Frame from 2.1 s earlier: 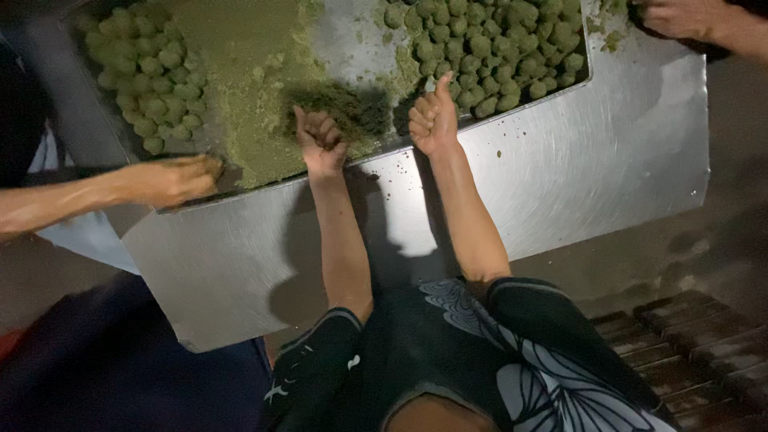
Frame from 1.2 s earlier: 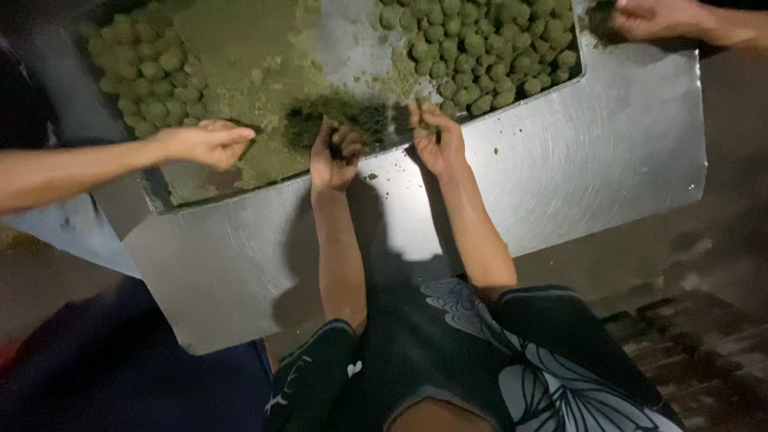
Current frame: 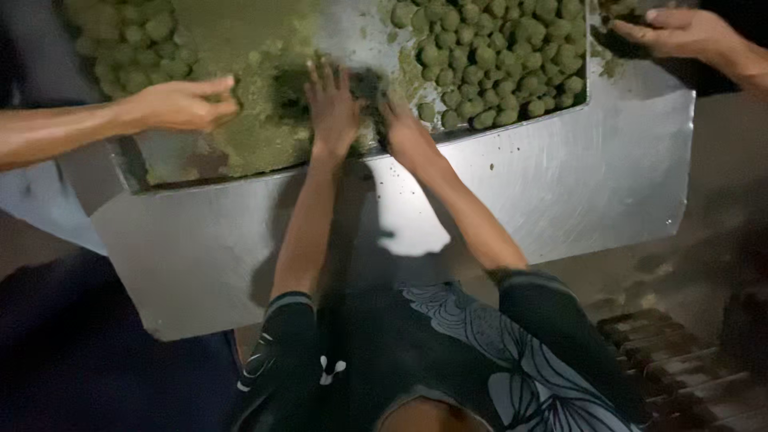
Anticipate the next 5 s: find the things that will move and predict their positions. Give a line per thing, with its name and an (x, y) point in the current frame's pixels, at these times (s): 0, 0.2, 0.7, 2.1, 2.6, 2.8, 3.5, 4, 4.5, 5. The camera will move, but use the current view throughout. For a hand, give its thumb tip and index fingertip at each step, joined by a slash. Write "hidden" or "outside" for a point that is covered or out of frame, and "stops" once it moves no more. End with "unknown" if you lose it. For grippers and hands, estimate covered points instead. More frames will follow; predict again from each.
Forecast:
green dough ball: hidden hidden hidden hidden (323, 123) (319, 107) (341, 111) (344, 112) stops
green dough ball: hidden hidden hidden hidden hidden hidden (407, 91) (411, 104) (391, 102) (420, 105)
left hand: (365, 101)/(335, 63) (352, 126)/(328, 88) (333, 147)/(314, 124) (330, 75)/(350, 87) (304, 94)/(314, 118) (301, 92)/(314, 88) (317, 87)/(334, 101) (330, 88)/(337, 104) (316, 87)/(334, 110) (337, 96)/(345, 86)
right hand: (396, 136)/(381, 102) (364, 125)/(363, 93) (352, 120)/(331, 94) (346, 119)/(334, 104) (326, 21)/outside (323, 41)/(310, 3) (417, 48)/(399, 68) (415, 91)/(406, 89) (407, 97)/(398, 83) (446, 75)/(420, 98)

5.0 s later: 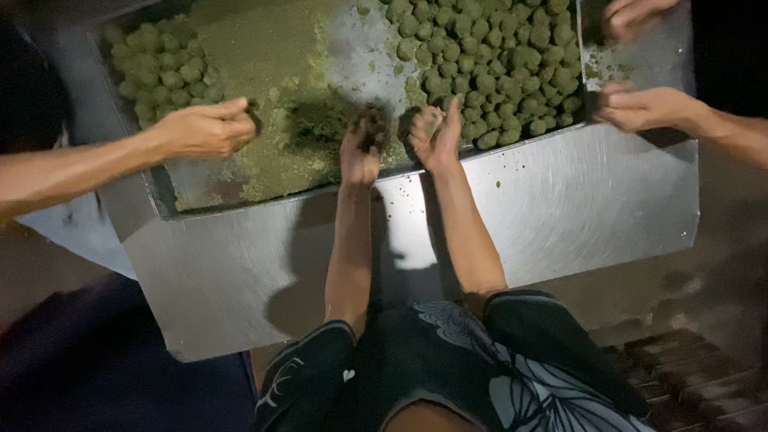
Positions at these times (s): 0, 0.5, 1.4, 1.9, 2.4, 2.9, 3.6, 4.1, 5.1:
green dough ball: (367, 132) (359, 145) (340, 131) (345, 99) (327, 127) (324, 134) (330, 151) hidden hidden
green dough ball: (433, 127) (432, 139) (435, 111) (444, 104) (461, 112) (481, 125) hidden hidden hidden
left hand: (357, 120)/(365, 111) (337, 120)/(351, 135) (317, 104)/(335, 109) (317, 93)/(334, 85) (296, 92)/(315, 116) (282, 99)/(310, 114) (314, 124)/(326, 138) (423, 48)/(394, 27) (309, 191)/(314, 184)
right hand: (457, 99)/(433, 120) (457, 108)/(442, 133) (436, 88)/(430, 79) (461, 79)/(446, 79) (495, 69)/(470, 100) (525, 85)/(494, 114) (550, 50)/(503, 33) (456, 186)/(447, 177) (377, 112)/(376, 110)

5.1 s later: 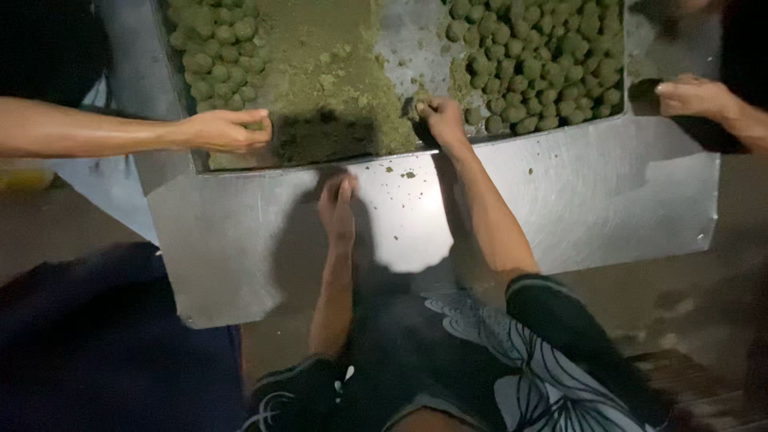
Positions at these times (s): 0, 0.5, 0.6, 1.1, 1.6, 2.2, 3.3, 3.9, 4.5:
green dough ball: hidden (354, 143) (356, 141) (385, 167) (405, 146) (379, 161) (407, 136) (402, 131) (432, 121)
left hand: (342, 181)/(347, 175) (354, 122)/(341, 122) (339, 124)/(339, 125) (252, 155)/(246, 138) (313, 193)/(315, 186) (372, 141)/(379, 145) (404, 103)/(409, 124) (415, 96)/(425, 95) (395, 90)/(413, 93)
right hand: (415, 111)/(413, 109) (388, 113)/(382, 100) (387, 97)/(378, 79) (397, 88)/(397, 89) (499, 88)/(491, 84) (436, 111)/(436, 107) (501, 84)/(492, 106) (497, 99)/(484, 96) (503, 98)/(494, 98)

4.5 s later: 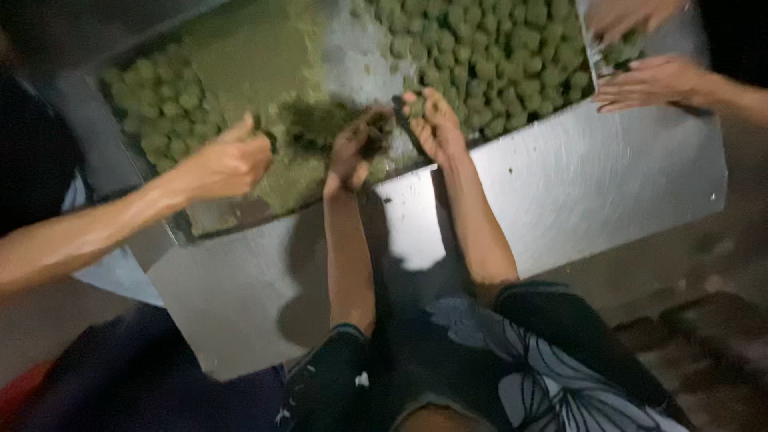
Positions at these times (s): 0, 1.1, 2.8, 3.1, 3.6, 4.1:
green dough ball: (370, 136) (356, 137) (305, 174) (310, 169) (333, 227) hidden
green dough ball: (419, 110) (407, 127) (451, 142) (442, 133) hidden hidden
left hand: (326, 116)/(343, 115) (332, 132)/(342, 123) (298, 160)/(308, 152) (275, 141)/(275, 136) (256, 107)/(279, 103) (414, 82)/(381, 52)
right hand: (436, 95)/(428, 96) (424, 110)/(414, 114) (473, 98)/(460, 123) (469, 109)/(457, 122) outside (482, 204)/(467, 197)

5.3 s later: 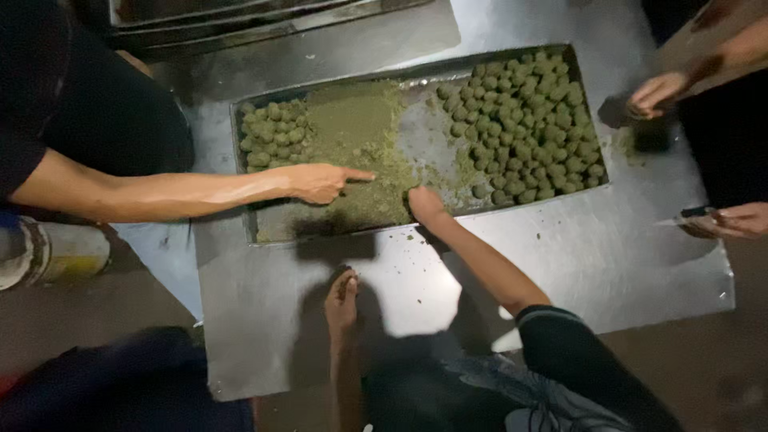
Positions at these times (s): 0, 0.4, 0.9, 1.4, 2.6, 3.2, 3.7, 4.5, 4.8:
green dough ball: hidden hidden (398, 205) (382, 233) (425, 166) stops
green dough ball: hidden hidden hidden hidden (502, 240) (510, 261) (479, 208) (448, 198) (454, 192)
green dough ball: hidden hidden hidden hidden hidden hidden (395, 208) (392, 202) (381, 219)
left hand: (352, 288)/(353, 280) (357, 286)/(357, 280) (374, 211)/(392, 201) (370, 211)/(380, 222) (436, 226)/(430, 222) (401, 195)/(400, 186) (381, 183)/(385, 206) (381, 194)/(387, 195) (357, 206)/(371, 209)
right hand: (418, 207)/(419, 209) (421, 224)/(421, 226) (414, 218)/(412, 203) (406, 195)/(399, 179) (508, 229)/(499, 227) (518, 242)/(509, 246) (475, 187)/(470, 207) (440, 202)/(436, 200) (458, 173)/(449, 175)

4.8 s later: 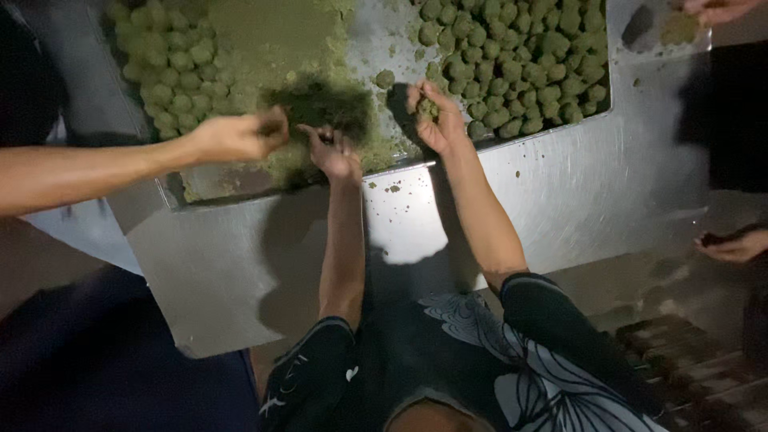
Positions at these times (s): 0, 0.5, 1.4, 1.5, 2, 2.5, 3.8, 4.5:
green dough ball: (427, 109) (429, 108) (437, 98) (437, 86) (435, 83) (454, 72) (439, 90) (446, 109)
green dough ball: (335, 146) (346, 142) (356, 126) (358, 129) (348, 121) (354, 118) (350, 107) (349, 107)
left hand: (303, 130)/(321, 134) (326, 114)/(346, 135) (337, 110)/(353, 117) (336, 114)/(348, 130) (323, 82)/(333, 108) (337, 90)/(351, 101) (353, 90)/(351, 77) (317, 86)/(333, 105)
right hand: (433, 82)/(422, 86) (442, 70)/(438, 103) (448, 73)/(439, 64) (456, 71)/(452, 59) (462, 65)/(446, 65) (471, 53)/(456, 54) (456, 74)/(444, 74) (470, 74)/(457, 104)

